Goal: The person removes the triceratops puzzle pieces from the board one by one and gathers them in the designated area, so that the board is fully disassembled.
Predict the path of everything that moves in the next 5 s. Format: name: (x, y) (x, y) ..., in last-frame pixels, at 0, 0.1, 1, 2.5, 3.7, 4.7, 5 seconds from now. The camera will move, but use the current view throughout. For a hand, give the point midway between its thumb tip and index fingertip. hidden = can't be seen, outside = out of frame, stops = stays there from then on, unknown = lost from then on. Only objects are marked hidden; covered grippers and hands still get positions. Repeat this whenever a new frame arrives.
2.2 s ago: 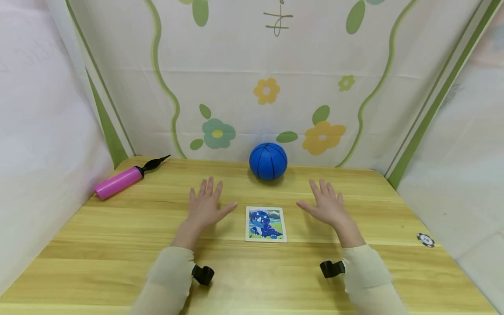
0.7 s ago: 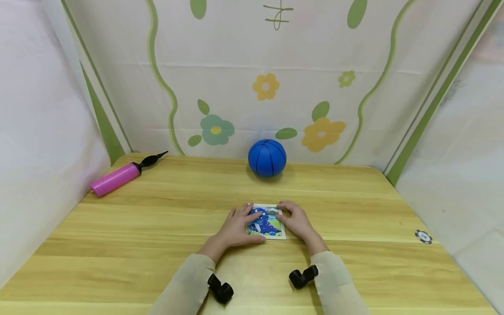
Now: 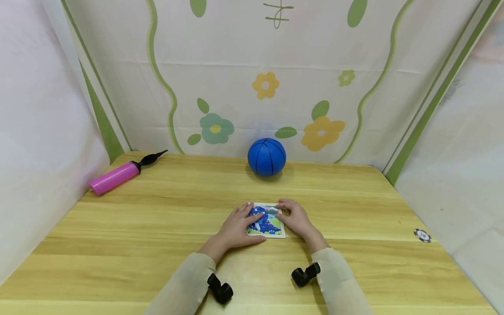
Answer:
puzzle piece with teal mountain and sky: (272, 211) (273, 211) (273, 208) (303, 203) (337, 205) stops
right hand: (276, 211) (276, 212) (277, 209) (305, 203) (342, 204) (342, 203) (341, 199)

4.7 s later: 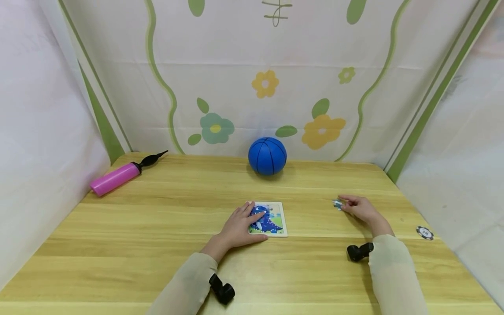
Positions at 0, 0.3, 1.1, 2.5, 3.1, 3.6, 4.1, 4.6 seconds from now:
right hand: (343, 202) (342, 198) (299, 192) (269, 212) stops

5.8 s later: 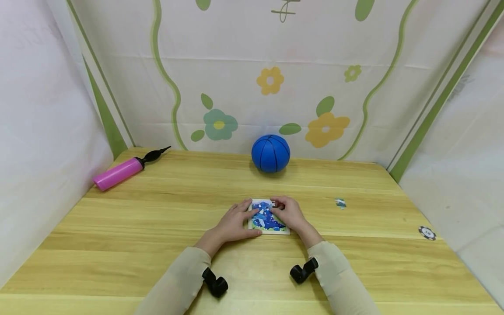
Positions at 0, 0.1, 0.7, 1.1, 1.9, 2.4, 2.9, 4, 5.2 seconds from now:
puzzle piece with dark blue dinosaur frill: (267, 206) (268, 206) (276, 199) (299, 193) (326, 196) (322, 200) (322, 200) hidden (323, 200)
right hand: (270, 205) (270, 205) (280, 200) (303, 194) (332, 197) (328, 201) (328, 200) (295, 188) (267, 205)

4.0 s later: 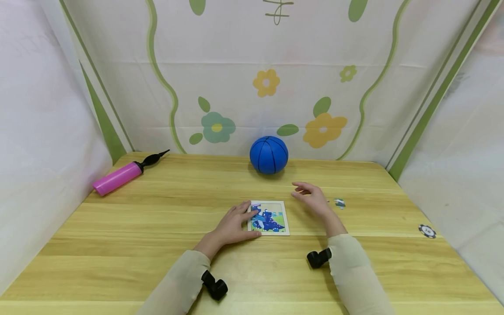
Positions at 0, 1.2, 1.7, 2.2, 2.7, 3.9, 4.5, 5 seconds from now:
blue and white corner puzzle piece: (256, 207) (256, 207) (256, 207) (256, 207) (256, 208) (255, 207) (257, 204) (281, 193)
right hand: (293, 189) (265, 206) (263, 208) (260, 212) (259, 212) (258, 207) (260, 203) (285, 193)

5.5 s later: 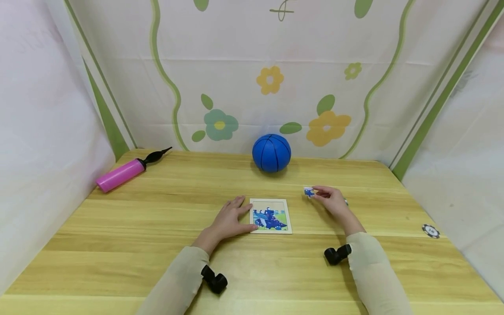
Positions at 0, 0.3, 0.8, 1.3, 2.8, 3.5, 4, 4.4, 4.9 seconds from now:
right hand: (313, 192) (312, 196) (308, 198) (309, 196) (282, 217) stops

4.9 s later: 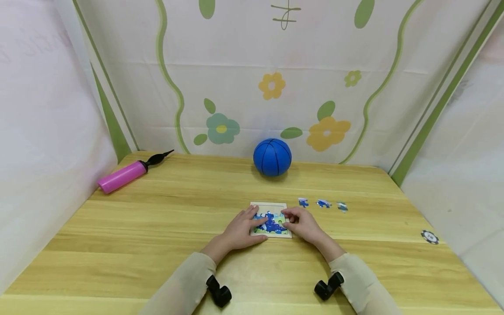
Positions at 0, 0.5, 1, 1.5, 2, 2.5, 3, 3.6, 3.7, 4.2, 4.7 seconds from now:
light green and blue puzzle piece: (280, 220) (283, 218) (315, 211) (344, 212) (350, 217) (349, 220) stops
right hand: (282, 220) (286, 217) (320, 214) (351, 215) (357, 219) (356, 221) (355, 221) (350, 208) (343, 205) (301, 203) (276, 215)

